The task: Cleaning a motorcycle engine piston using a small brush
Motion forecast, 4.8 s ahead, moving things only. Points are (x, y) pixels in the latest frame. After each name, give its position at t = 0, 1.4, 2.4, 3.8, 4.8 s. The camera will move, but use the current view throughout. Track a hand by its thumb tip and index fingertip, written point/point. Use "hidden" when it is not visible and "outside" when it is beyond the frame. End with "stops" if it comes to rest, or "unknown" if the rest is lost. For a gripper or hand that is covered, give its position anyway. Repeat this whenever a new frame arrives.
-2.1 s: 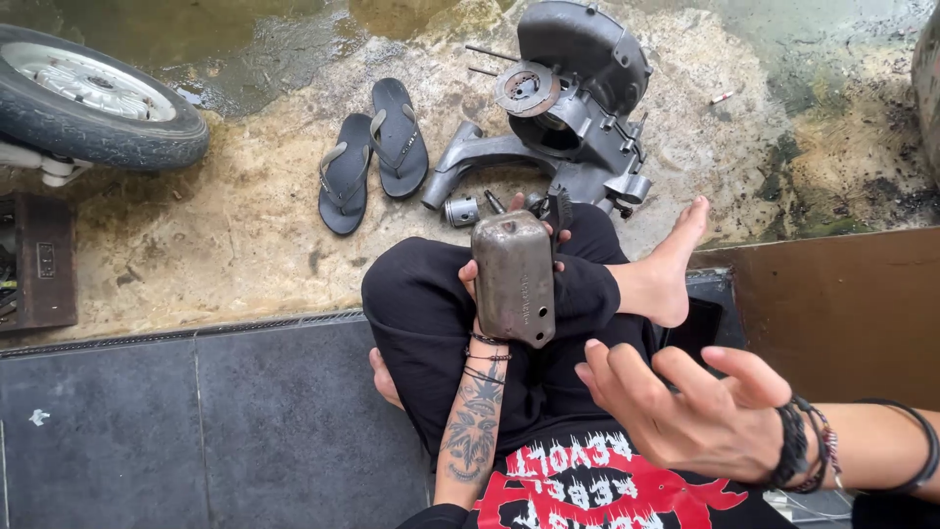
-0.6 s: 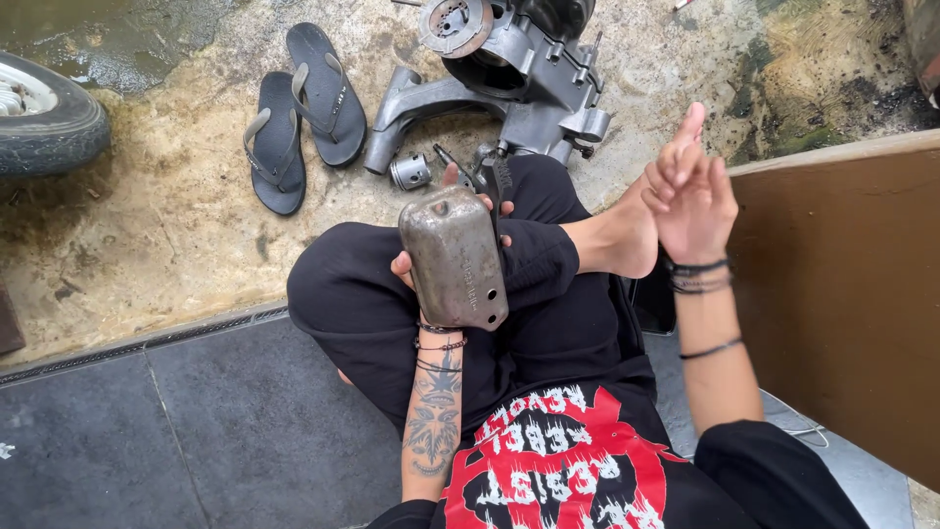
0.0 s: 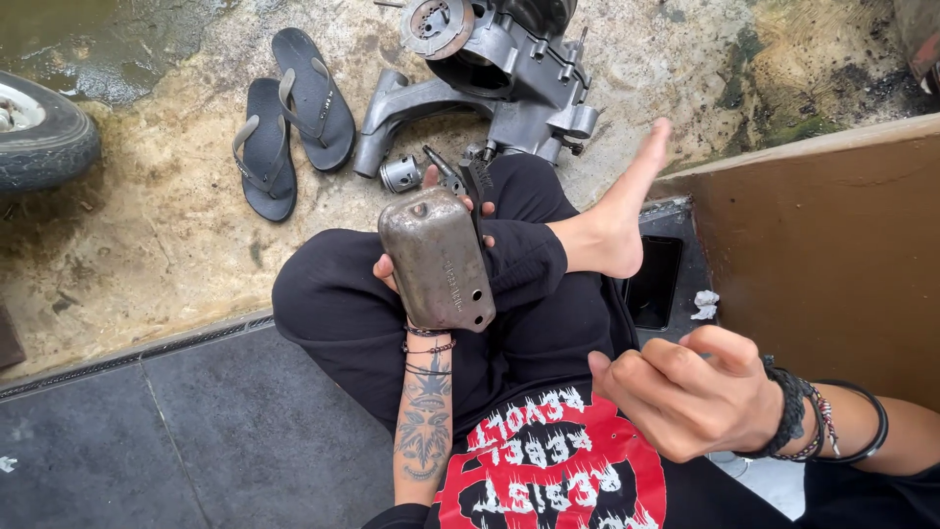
metal engine cover: (436, 260) (436, 259) (479, 300) (501, 380) (533, 451)
dark gray wire brush: (476, 191) (477, 189) (532, 218) (629, 304) (659, 380)
left hand: (386, 254)/(447, 169) (390, 232)/(472, 162) (417, 291)/(497, 203) (464, 422)/(531, 265) outside/(554, 347)
right hand: (589, 350)/(642, 388) (702, 450)/(613, 407) (552, 219)/(537, 214) (666, 328)/(625, 283) (686, 474)/(649, 352)

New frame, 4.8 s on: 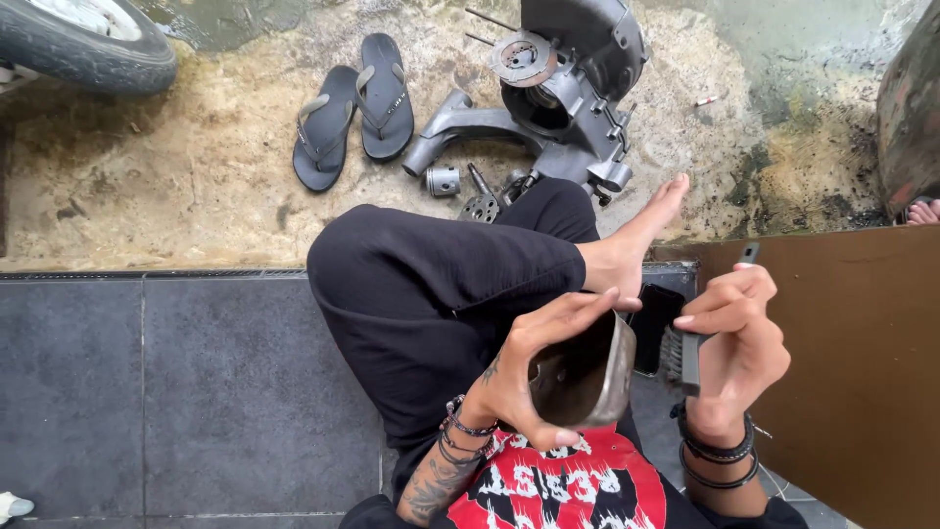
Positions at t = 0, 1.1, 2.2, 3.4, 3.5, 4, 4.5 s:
metal engine cover: (585, 370) outside (527, 344) (528, 334) (512, 320) (523, 317) (539, 302)
dark gray wire brush: (690, 345) outside (584, 319) (623, 279) (640, 280) (578, 309) (578, 308)
left hand: (583, 442)/(616, 291) outside/(629, 479) (531, 391)/(559, 278) (499, 395)/(553, 277) (478, 368)/(521, 250) (493, 315)/(514, 245) (532, 354)/(534, 266)
right hand: (711, 412)/(677, 331) outside/(673, 511) (568, 376)/(577, 328) (648, 290)/(620, 259) (674, 288)/(635, 259) (587, 317)/(589, 304) (585, 333)/(598, 309)

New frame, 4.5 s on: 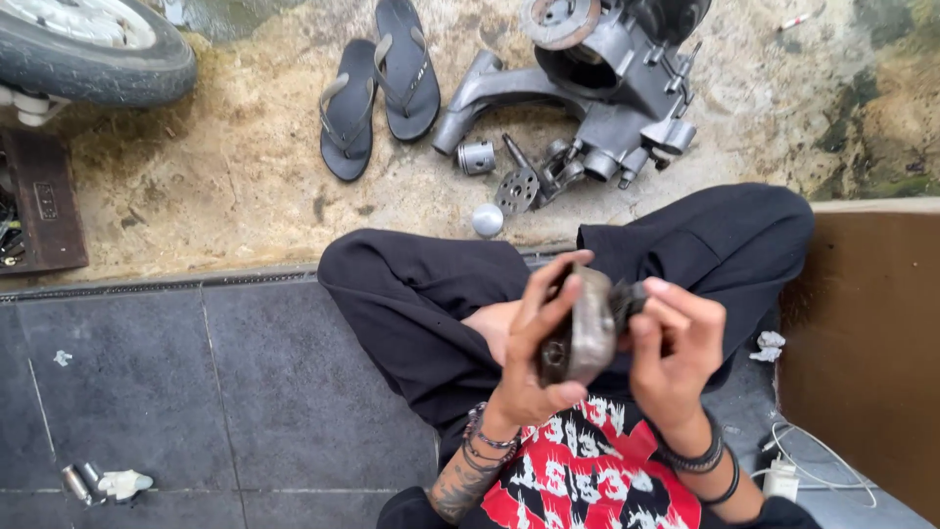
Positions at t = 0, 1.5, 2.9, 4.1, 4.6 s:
metal engine cover: (579, 326) (560, 329) (561, 361) (545, 369) (548, 373)
dark gray wire brush: (629, 301) (627, 311) (669, 330) (659, 341) (662, 331)
left hand: (572, 389)/(573, 282) (569, 397)/(548, 259) (576, 440)/(586, 298) (555, 452)/(581, 295) (561, 464)/(583, 305)
right hand: (637, 331)/(652, 301) (634, 328)/(641, 301) (609, 460)/(639, 379) (613, 449)/(634, 374) (604, 447)/(634, 373)

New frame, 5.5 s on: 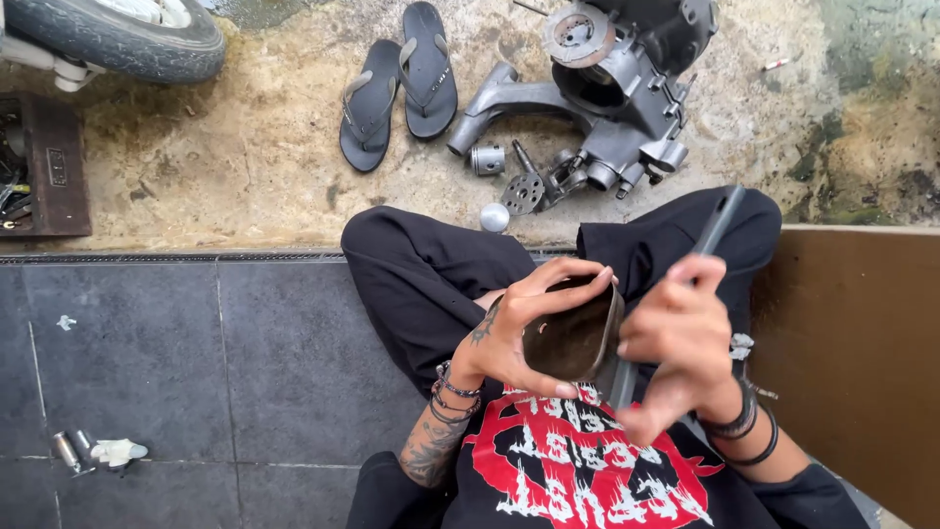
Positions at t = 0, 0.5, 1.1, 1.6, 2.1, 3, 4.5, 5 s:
metal engine cover: (574, 332) (572, 319) (570, 314) (573, 313) (580, 298) (569, 325) (555, 285) (507, 267)
dark gray wire brush: (656, 316) (654, 310) (652, 277) (720, 186) (605, 341) (620, 276) (595, 274) (551, 331)
left hand: (575, 404)/(604, 278) (572, 390)/(600, 269) (574, 383)/(598, 260) (549, 371)/(593, 255) (539, 347)/(584, 241) (557, 360)/(570, 247) (523, 292)/(545, 204) (480, 262)/(491, 192)
right hand: (618, 412)/(633, 343) (611, 397)/(628, 334) (610, 359)/(626, 296) (697, 204)/(708, 186) (606, 343)/(609, 322) (627, 287)/(626, 277) (588, 283)/(589, 291) (546, 322)/(551, 327)

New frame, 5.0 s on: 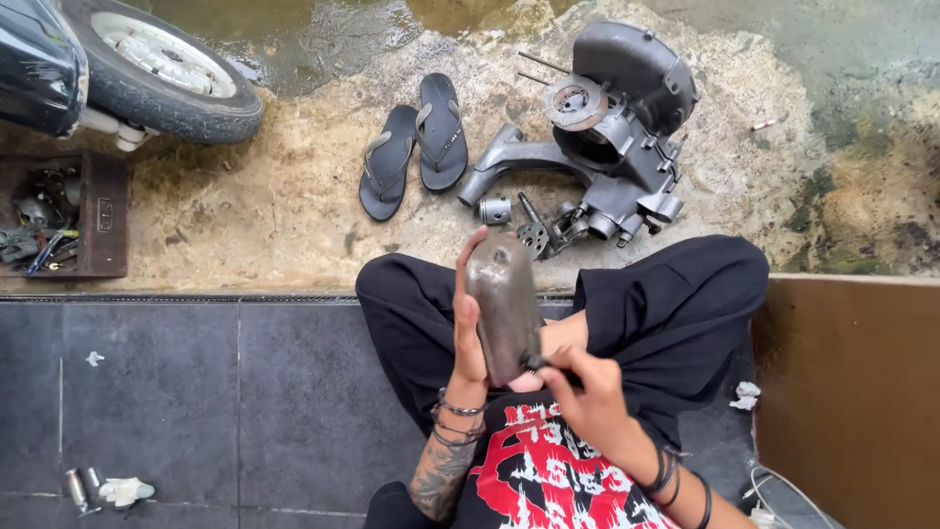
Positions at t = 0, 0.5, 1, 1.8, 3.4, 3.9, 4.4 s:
metal engine cover: (504, 306) (516, 314) (550, 329) (544, 326) (547, 377) (547, 371) (540, 368)
dark gray wire brush: (549, 367) (547, 345) (598, 297) (595, 295) (552, 285) (554, 280) (547, 275)
left hand: (478, 301)/(489, 237) (508, 299)/(513, 243) (537, 308)/(556, 255) (523, 311)/(545, 249) (493, 400)/(596, 323) (494, 399)/(596, 322) (489, 391)/(592, 319)
right hand: (544, 359)/(550, 364) (563, 335)/(564, 344) (599, 309)/(601, 317) (594, 306)/(594, 313) unknown

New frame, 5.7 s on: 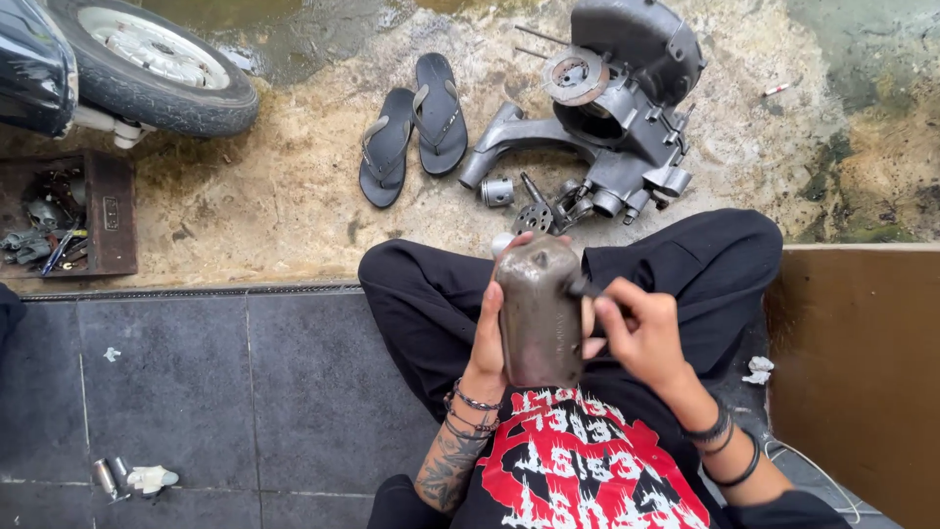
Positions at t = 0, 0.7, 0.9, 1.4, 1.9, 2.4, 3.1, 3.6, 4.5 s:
metal engine cover: (539, 310) (470, 274) (527, 294) (523, 289) (554, 291) (554, 293) (556, 309) (553, 308) (565, 332)
dark gray wire brush: (592, 292) (606, 306) (615, 292) (565, 342) (597, 292) (620, 294) (621, 285) (674, 295) (667, 284)
left hand: (495, 287)/(527, 232) (391, 254)/(440, 197) (457, 259)/(528, 222) (492, 278)/(504, 220) (561, 326)/(541, 236) (611, 351)/(533, 251) (597, 358)/(558, 274) (572, 371)/(551, 244) (598, 408)/(606, 288)
right hand: (588, 315)/(592, 331) (619, 320)/(614, 309) (629, 306)/(624, 293) (571, 342)/(568, 340) (604, 305)/(596, 297) (640, 321)/(633, 275) (633, 325)/(627, 282) (695, 306)/(701, 263) (637, 358)/(669, 292)

